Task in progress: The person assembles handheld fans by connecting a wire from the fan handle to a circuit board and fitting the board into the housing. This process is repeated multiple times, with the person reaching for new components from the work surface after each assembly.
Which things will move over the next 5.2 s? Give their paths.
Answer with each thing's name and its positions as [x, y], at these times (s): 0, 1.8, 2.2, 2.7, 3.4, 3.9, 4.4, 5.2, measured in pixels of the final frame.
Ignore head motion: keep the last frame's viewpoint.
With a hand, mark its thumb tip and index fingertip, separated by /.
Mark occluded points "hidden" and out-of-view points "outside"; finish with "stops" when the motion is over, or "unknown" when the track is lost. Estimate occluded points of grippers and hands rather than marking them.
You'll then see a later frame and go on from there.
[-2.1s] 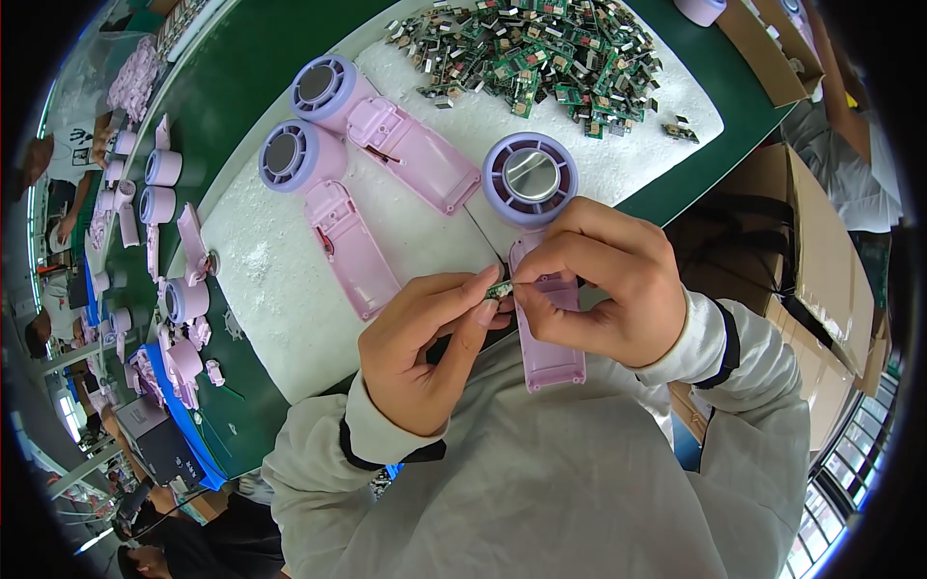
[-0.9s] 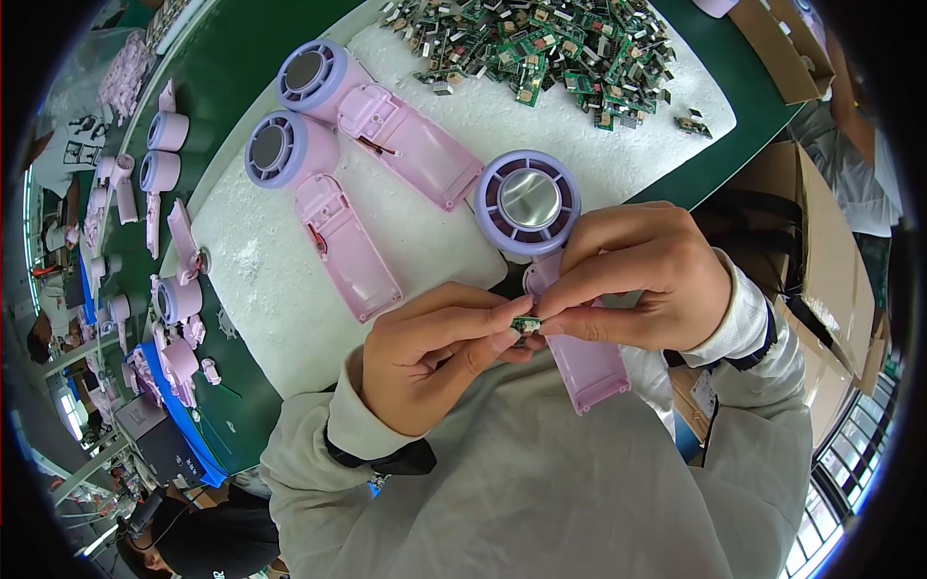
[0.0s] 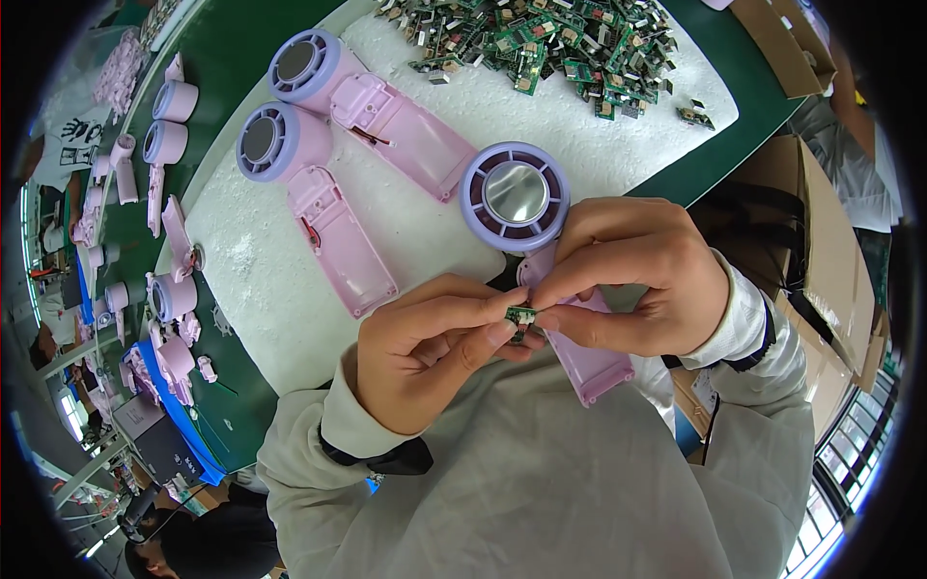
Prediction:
pink and purple handheld fan housing: hidden [128, 57] [128, 57] [128, 57] [196, 18] hidden [571, 216] [553, 191]
small green circuit board: hidden hidden hidden [299, 263] [300, 238] [270, 253] [518, 325] [539, 351]
left hand: [495, 333]/[525, 292] [448, 74]/[441, 54] [493, 113]/[488, 95] [321, 283]/[300, 276] [314, 249]/[284, 242] [295, 260]/[262, 236] [502, 337]/[515, 311] [541, 367]/[565, 340]
right hand: [564, 310]/[552, 300] outside outside outside [316, 6]/outside unknown

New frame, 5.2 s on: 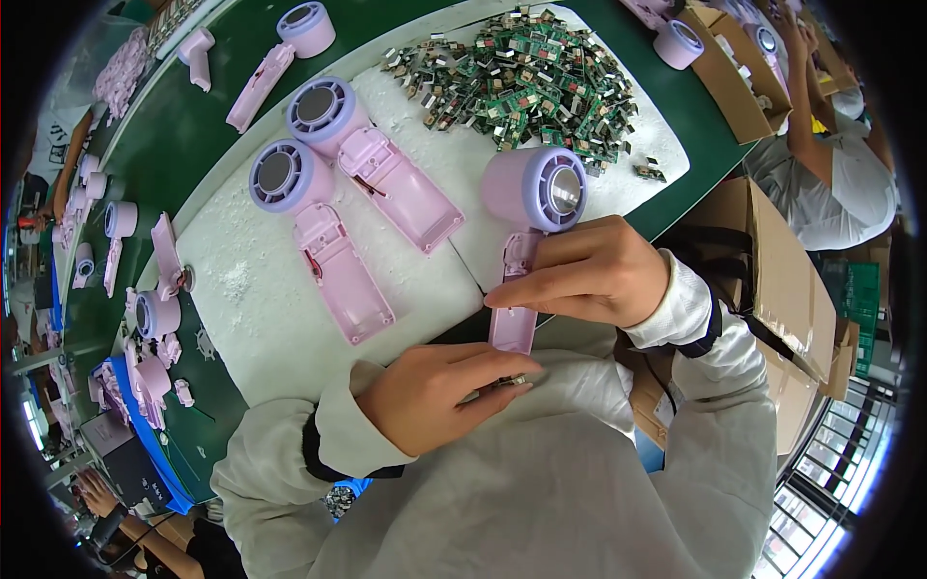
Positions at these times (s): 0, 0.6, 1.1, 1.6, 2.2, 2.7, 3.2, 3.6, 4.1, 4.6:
pink and purple handheld fan housing: [524, 242] [511, 235] [521, 238] [513, 267] [525, 265] [523, 264] [521, 268] stops
small green circuit board: [511, 381] [496, 358] [449, 307] [443, 308] [469, 294] [476, 298] [485, 301] [488, 309] [490, 316] [474, 295]
left hand: [513, 395]/[534, 370] [500, 371]/[519, 340] [461, 324]/[469, 272] [457, 319]/[461, 270] [464, 316]/[476, 263] [460, 319]/[473, 270] [461, 320]/[474, 281] [463, 325]/[482, 289] [464, 335]/[486, 297] [455, 313]/[466, 274]
right hand: [533, 310]/[497, 297] [501, 276]/[482, 252] [510, 287]/[496, 261] [503, 311]/[491, 292] [519, 299]/[512, 286] [520, 301]/[513, 287] [519, 306]/[512, 288] [521, 310]/[512, 289] [520, 315]/[513, 294] [518, 314]/[507, 295]

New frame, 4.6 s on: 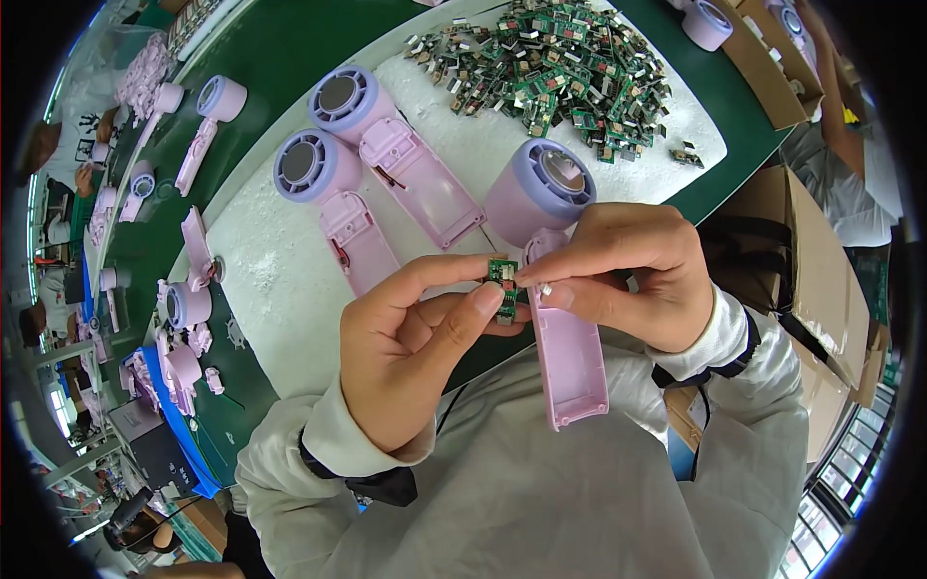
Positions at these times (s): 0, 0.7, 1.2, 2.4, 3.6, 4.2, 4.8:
pink and purple handheld fan housing: [552, 263] [552, 260] [537, 265] outside outside stops
pink and purple handheld fan housing: [360, 13] [360, 13] [360, 13] [360, 13] outside [529, 227] [519, 236]
left hand: [483, 303]/[495, 263] [500, 317]/[510, 277] [486, 323]/[488, 281] [464, 106]/[458, 86] [440, 347]/[455, 315] [517, 392]/[540, 369] [521, 390]/[542, 366]
right hand: [548, 305]/[536, 286] [557, 292]/[551, 284] [541, 295]/[535, 287] outside outside [570, 296]/[574, 283] [512, 286]/[488, 268]

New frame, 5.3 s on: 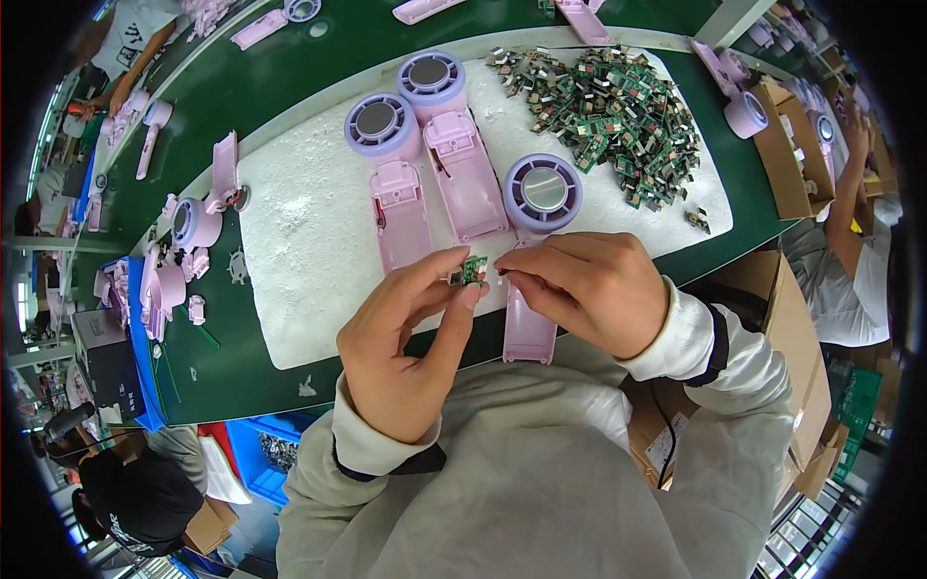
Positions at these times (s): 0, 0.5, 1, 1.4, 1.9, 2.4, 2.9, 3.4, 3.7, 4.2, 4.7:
pink and purple handheld fan housing: [535, 249] [536, 241] [543, 264] [546, 266] [549, 266] [554, 267] [549, 260] [547, 259] [548, 261] [549, 260] [626, 206]
small green circuit board: [471, 271] [523, 282] [495, 262] [511, 265] [518, 281] [526, 286] [510, 274] [519, 274] [523, 277] [536, 267] hidden
left hand: [464, 301]/[457, 256] [500, 298]/[511, 254] [483, 284]/[487, 239] [494, 290]/[500, 245] [496, 305]/[511, 261] [503, 317]/[518, 277] [490, 305]/[497, 261] [501, 301]/[506, 255] [502, 300]/[508, 262] [502, 301]/[521, 258] [482, 199]/[494, 143]
right hand: [524, 281]/[515, 264] [525, 284]/[521, 262] [541, 274]/[533, 260] [543, 280]/[535, 264] [543, 294]/[539, 270] [544, 306]/[539, 281] [546, 309]/[534, 286] [560, 276]/[554, 267] [556, 281]/[553, 269] [551, 292]/[553, 277] [649, 187]/[629, 149]

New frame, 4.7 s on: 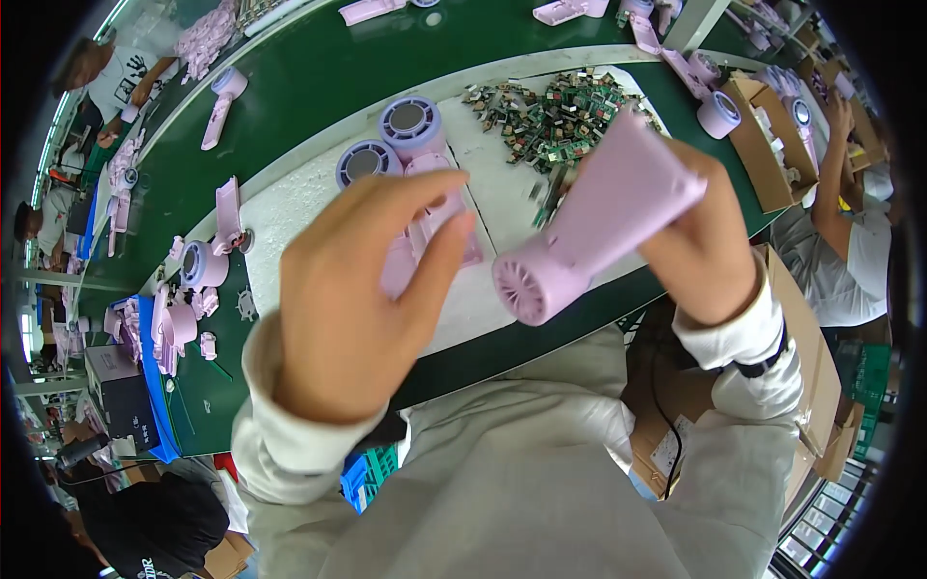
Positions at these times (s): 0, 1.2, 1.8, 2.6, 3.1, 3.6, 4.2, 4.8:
pink and purple handheld fan housing: [591, 224] [477, 19] [477, 19] [477, 19] [477, 19] [477, 19] [477, 19] hidden
pink and purple handheld fan housing: [568, 10] [609, 2] outside [546, 270] [543, 273] [550, 267] stops
small green circuit board: hidden hidden [415, 307] [523, 340] [513, 351] [492, 305] [514, 314] [509, 302]
left hand: [455, 234]/[460, 182] [467, 230]/[478, 194] [406, 315]/[411, 288] [507, 372]/[524, 344] [509, 371]/[505, 331] [500, 328]/[487, 291] [525, 327]/[521, 297] [500, 323]/[499, 280]
right hand: [606, 204]/[586, 171] [578, 36]/[572, 21] outside [578, 348]/[552, 317] [544, 312]/[514, 298] [543, 309]/[530, 296] [555, 306]/[539, 292] [542, 305]/[532, 295]

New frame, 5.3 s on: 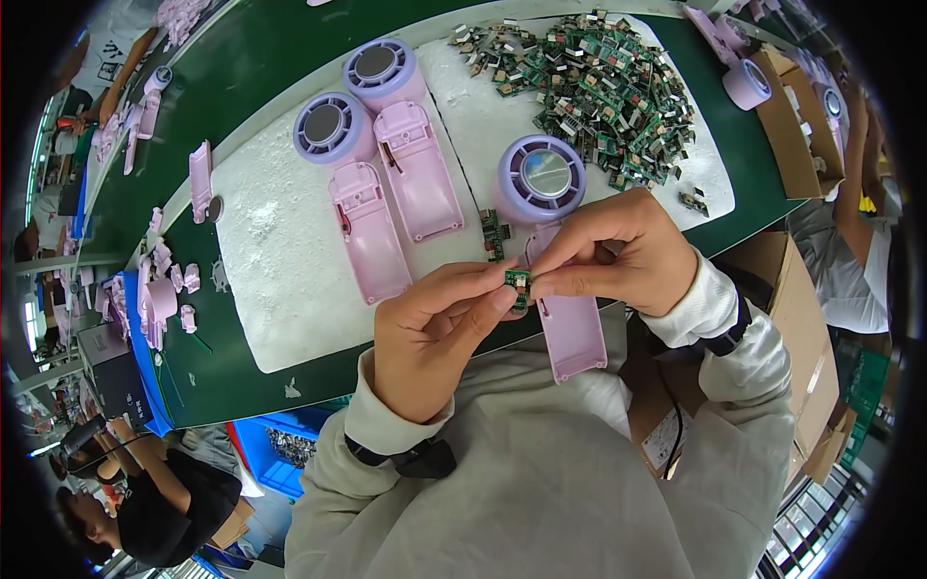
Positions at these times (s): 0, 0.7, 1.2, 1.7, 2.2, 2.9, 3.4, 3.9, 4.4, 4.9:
pink and purple handheld fan housing: [555, 243] [544, 241] [553, 234] [552, 226] [553, 230] [553, 236] [556, 232] [577, 35] outside outside
small green circuit board: [517, 284] [512, 284] [507, 269] [511, 268] [503, 266] [530, 260] [443, 88] outside outside [341, 17]
pink and purple handheld fan housing: [401, 127] [401, 127] [401, 127] [401, 127] [401, 127] [401, 127] [401, 127] [401, 127] [401, 127] [446, 161]
left hand: [498, 307]/[507, 266] [500, 306]/[506, 265] [499, 291]/[500, 250] [503, 288]/[500, 246] [495, 285]/[492, 242] [502, 289]/[514, 252] [529, 292]/[535, 246] [513, 271]/[515, 229] [521, 317]/[532, 279] [448, 344]/[462, 311]
right hand: [543, 296]/[542, 282] [551, 297]/[542, 268] [575, 305]/[531, 297] [543, 267]/[522, 243] [544, 269]/[529, 247] [554, 273]/[554, 224] [570, 258]/[560, 207] outside outside [460, 132]/[420, 68]

